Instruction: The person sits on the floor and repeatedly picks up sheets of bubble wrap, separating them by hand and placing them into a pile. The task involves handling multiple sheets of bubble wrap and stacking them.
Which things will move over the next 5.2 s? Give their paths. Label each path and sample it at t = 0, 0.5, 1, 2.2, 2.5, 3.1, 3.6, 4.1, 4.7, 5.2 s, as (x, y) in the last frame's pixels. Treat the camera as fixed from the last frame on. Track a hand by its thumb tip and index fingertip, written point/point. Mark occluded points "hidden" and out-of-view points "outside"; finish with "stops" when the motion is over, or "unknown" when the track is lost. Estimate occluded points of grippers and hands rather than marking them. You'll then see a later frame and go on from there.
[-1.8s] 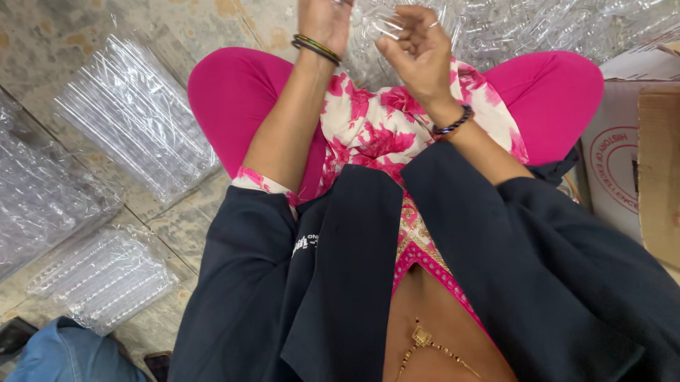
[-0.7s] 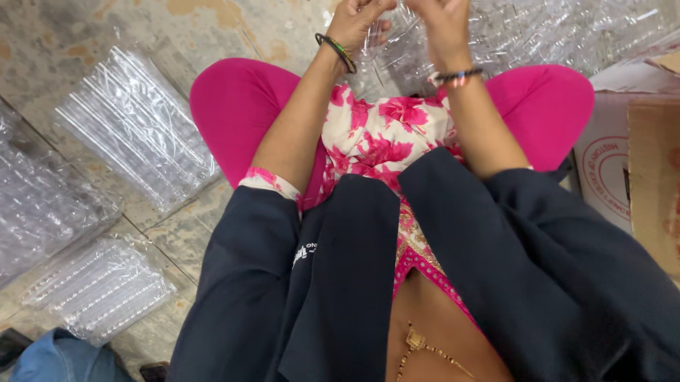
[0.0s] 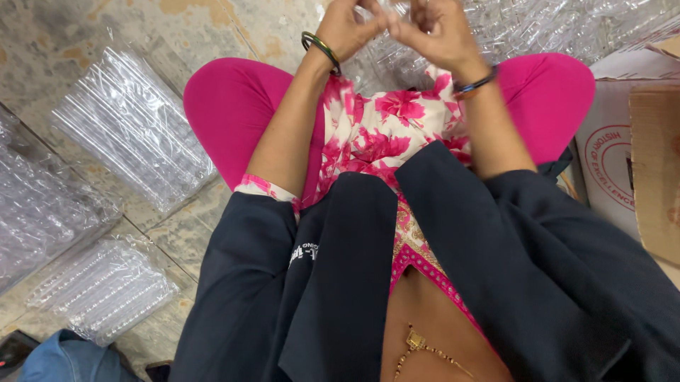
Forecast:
long stack of clear plastic cups: (372, 19) (368, 34) (364, 49) (419, 102) (406, 102) (376, 104) (384, 124) (391, 140) stops

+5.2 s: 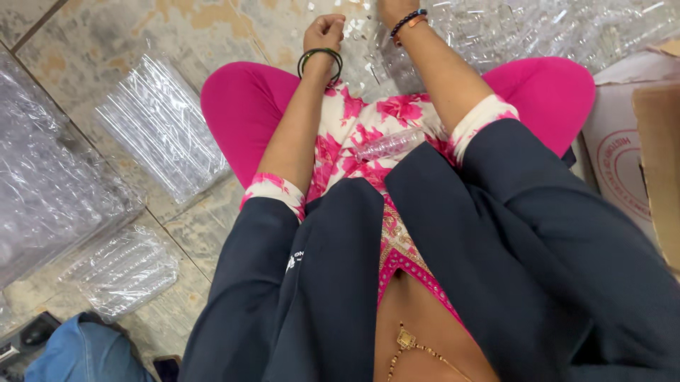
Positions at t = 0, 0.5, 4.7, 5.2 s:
long stack of clear plastic cups: (389, 143) (389, 143) (428, 140) (433, 134)
left hand: (348, 3)/(351, 2) (373, 9)/(373, 9) (413, 145)/(417, 112) (415, 134)/(418, 103)

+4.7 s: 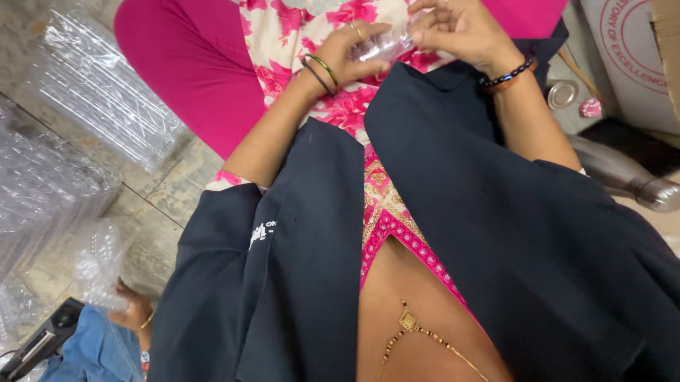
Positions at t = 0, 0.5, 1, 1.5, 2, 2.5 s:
long stack of clear plastic cups: (382, 46) (393, 42) (354, 68) stops
left hand: (381, 67)/(380, 26) (385, 56)/(382, 16) outside outside outside outside

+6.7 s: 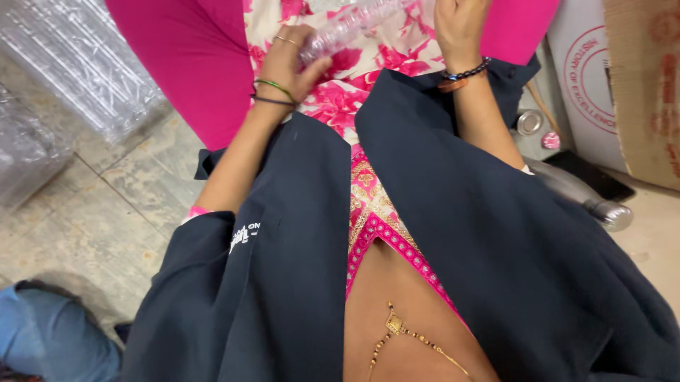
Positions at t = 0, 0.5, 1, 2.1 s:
long stack of clear plastic cups: (359, 23) outside outside (356, 64)
left hand: (325, 63)/(310, 32) (306, 22)/outside (316, 21)/outside (223, 24)/(213, 18)

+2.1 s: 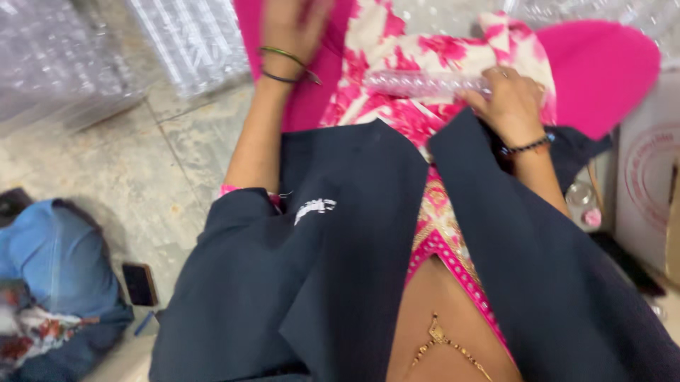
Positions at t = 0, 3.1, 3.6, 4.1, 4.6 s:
long stack of clear plastic cups: (427, 84) (412, 90) (418, 82) (440, 85) (440, 85)
left hand: (319, 11)/(311, 3) (233, 175)/(219, 174) (280, 173)/(278, 175) (224, 49)/(215, 46) outside
right hand: (461, 97)/(485, 81) (463, 89)/(482, 62) (444, 99)/(450, 63) (463, 60)/(471, 20) (455, 50)/(466, 22)

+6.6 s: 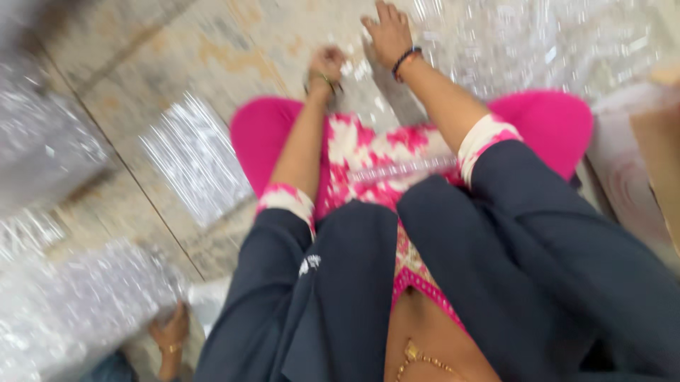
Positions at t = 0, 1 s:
left hand: (350, 34)/(341, 31) (381, 66)/(387, 65)

